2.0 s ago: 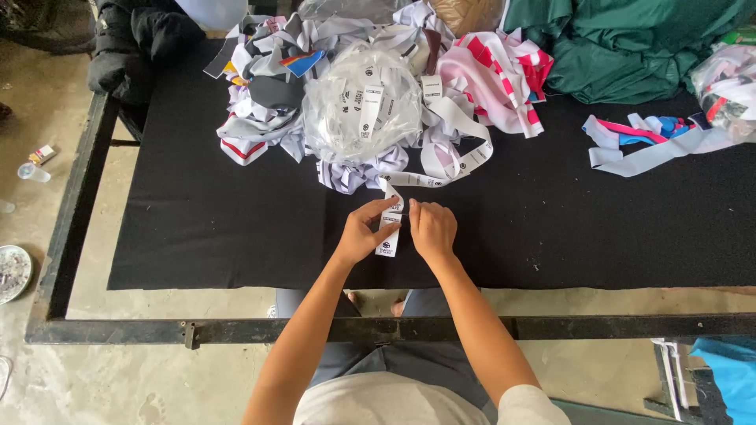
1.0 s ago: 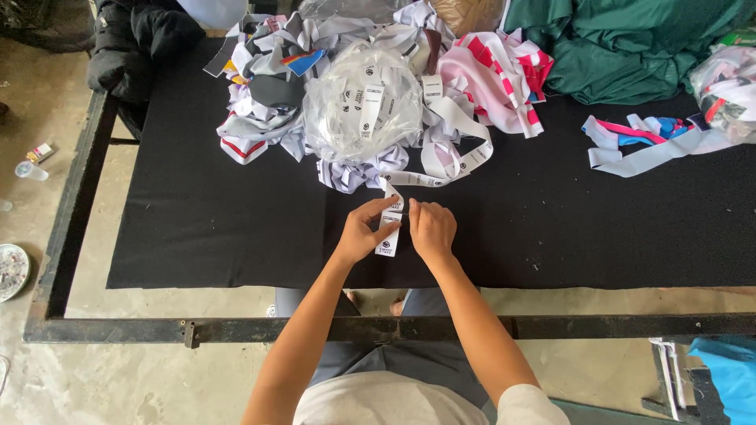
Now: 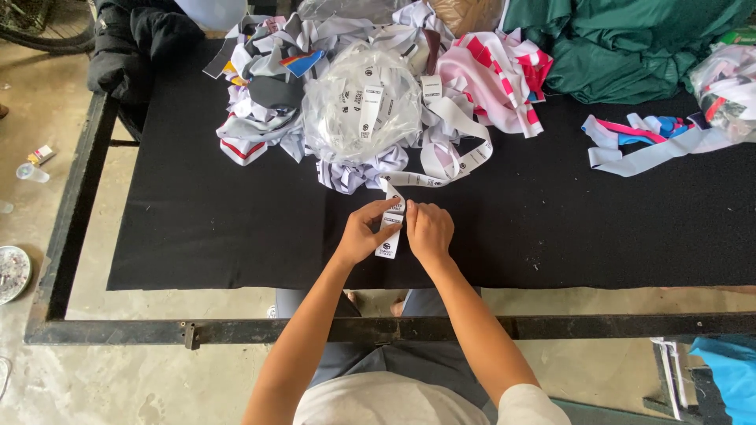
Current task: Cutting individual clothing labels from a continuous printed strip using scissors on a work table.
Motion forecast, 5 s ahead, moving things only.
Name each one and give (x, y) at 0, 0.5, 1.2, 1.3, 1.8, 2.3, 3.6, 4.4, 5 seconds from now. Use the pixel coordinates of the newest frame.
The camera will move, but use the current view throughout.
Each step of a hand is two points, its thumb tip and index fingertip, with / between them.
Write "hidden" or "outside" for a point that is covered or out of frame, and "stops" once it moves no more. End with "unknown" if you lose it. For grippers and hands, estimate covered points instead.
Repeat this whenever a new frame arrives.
long white printed label strip: (455, 174) (454, 173) (454, 173) (453, 172) (457, 170) (427, 177) (468, 163) (470, 159) (470, 165)
small red-handled thread snips: hidden (412, 206) (413, 210) (413, 210) (413, 213) (428, 103) hidden hidden hidden
single white clothing label: (389, 236) (384, 231) (390, 236) (389, 236) (389, 228) (403, 109) (362, 99) (342, 96) (366, 105)
right hand: (410, 200)/(415, 227) (428, 195)/(419, 216) (411, 200)/(413, 224) (415, 199)/(413, 221) (396, 214)/(398, 218) (398, 109)/(413, 122) (361, 131)/(361, 141) (318, 129)/(332, 101) (427, 193)/(423, 188)

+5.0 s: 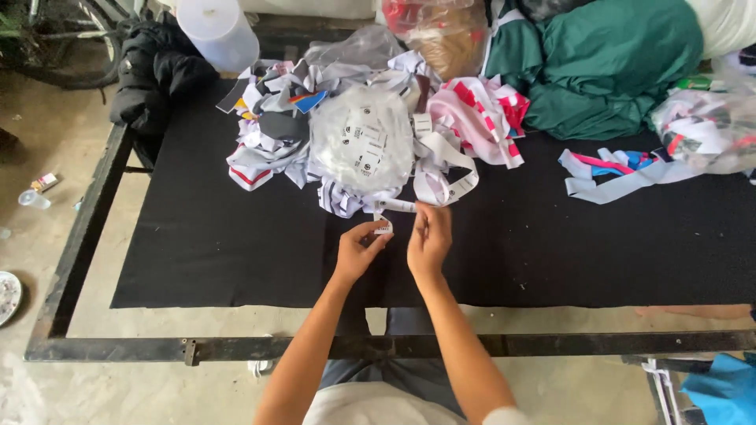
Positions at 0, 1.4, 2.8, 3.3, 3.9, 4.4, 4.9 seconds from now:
long white printed label strip: (458, 189) (456, 190) (455, 189) (459, 181) (435, 232) (446, 236) (444, 236)
small red-handled thread snips: hidden (425, 248) (434, 226) (525, 163) hidden hidden (395, 239)
left hand: (390, 237)/(388, 225) (393, 253)/(386, 215) (383, 246)/(381, 217) (374, 246)/(376, 238) (368, 234)/(365, 219) (367, 235)/(361, 214) (377, 239)/(382, 223)
right hand: (420, 213)/(416, 208) (411, 241)/(399, 231) (421, 219)/(409, 199) (500, 146)/(491, 132) (448, 199)/(448, 189) (381, 241)/(372, 225) (386, 242)/(380, 225)

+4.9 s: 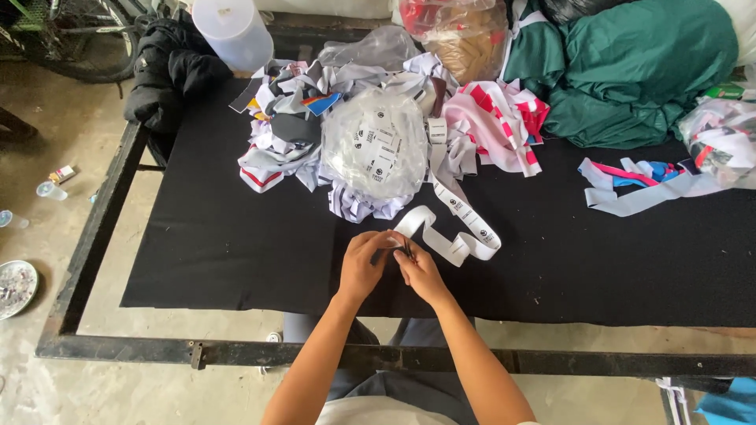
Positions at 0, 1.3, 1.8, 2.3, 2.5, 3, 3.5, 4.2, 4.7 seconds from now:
long white printed label strip: (457, 248) (458, 239) (458, 261) (456, 261) (448, 252) (482, 247) stops
small red-handled thread snips: (406, 249) (523, 242) (520, 247) hidden hidden hidden hidden (418, 252) (420, 248)
left hand: (388, 248)/(393, 232) (317, 233)/(307, 222) (325, 237)/(322, 218) (338, 231)/(334, 217) (361, 232)/(348, 214) (398, 255)/(391, 238) (391, 247)/(388, 241) (393, 248)/(389, 248) (395, 248)/(394, 255)
right hand: (396, 252)/(390, 234) (510, 232)/(514, 218) (507, 253)/(521, 230) (505, 246)/(526, 229) (471, 231)/(473, 230) (394, 260)/(396, 239) (395, 256)/(402, 238) (405, 250)/(406, 241) (401, 251)/(400, 246)

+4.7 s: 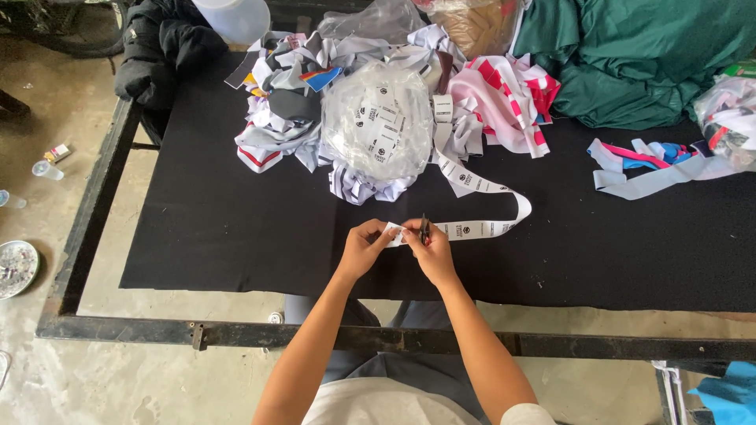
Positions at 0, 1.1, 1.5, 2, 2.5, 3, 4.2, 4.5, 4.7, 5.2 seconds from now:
small red-handled thread snips: (423, 230) (413, 221) (419, 231) (407, 232) (406, 233) (406, 233) (410, 232) (407, 233) stops
right hand: (403, 233)/(403, 227) (415, 226)/(409, 210) (409, 232)/(406, 215) (406, 235)/(402, 226) stops

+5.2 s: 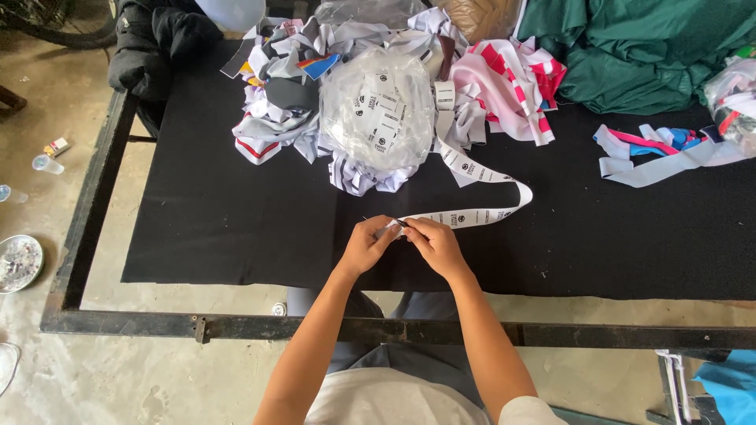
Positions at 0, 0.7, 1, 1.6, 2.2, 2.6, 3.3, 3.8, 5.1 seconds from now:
long white printed label strip: (484, 216) (484, 216) (484, 216) (484, 216) (485, 218) (474, 216) (477, 197) (477, 198) (467, 204)
small red-handled thread snips: (405, 224) (407, 222) (407, 224) (406, 223) (421, 227) (395, 246) (394, 247) hidden (535, 230)
left hand: (397, 226)/(402, 231) (399, 223)/(406, 228) (399, 223)/(405, 227) (398, 224)/(402, 230) (397, 220)/(404, 220) (356, 202)/(358, 198) (377, 209)/(367, 188) (394, 226)/(387, 197) (296, 197)/(290, 181)
right hand: (405, 228)/(400, 222) (408, 225)/(401, 219) (405, 227)/(398, 220) (406, 226)/(400, 220) (400, 233)/(405, 217) (381, 248)/(373, 233) (380, 248)/(382, 206) (398, 229)/(403, 197) (545, 206)/(557, 195)

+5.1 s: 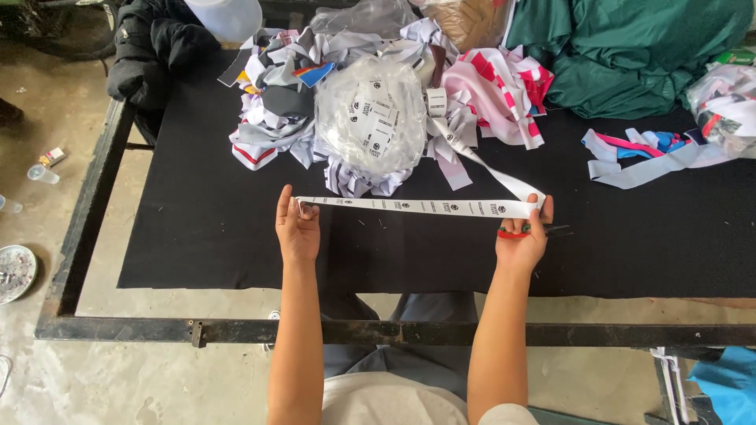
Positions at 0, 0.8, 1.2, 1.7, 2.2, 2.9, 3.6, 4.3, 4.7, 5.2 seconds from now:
long white printed label strip: (461, 208) (458, 212) (456, 211) (458, 213) (459, 219) (448, 220) (463, 222) (468, 218) (448, 191) (467, 205)
small red-handled thread snips: (527, 233) (526, 238) (527, 239) (527, 236) (525, 237) (452, 245) (377, 252) hidden hidden hidden
left hand: (293, 203)/(286, 187) (297, 202)/(292, 186) (298, 201)/(295, 188) (285, 209)/(285, 214) (285, 217)/(281, 225) (335, 204)/(324, 204) (365, 211)/(356, 216) (390, 225)/(387, 220) (344, 206)/(345, 208) (355, 208)/(351, 207)
right hand: (536, 209)/(547, 198) (537, 219)/(546, 206) (531, 222)/(546, 206) (524, 225)/(545, 205) (521, 226)/(542, 201) (474, 207)/(458, 203) (376, 252)/(365, 217) (394, 236)/(399, 201) (445, 217)/(464, 186) (419, 222)/(412, 219)

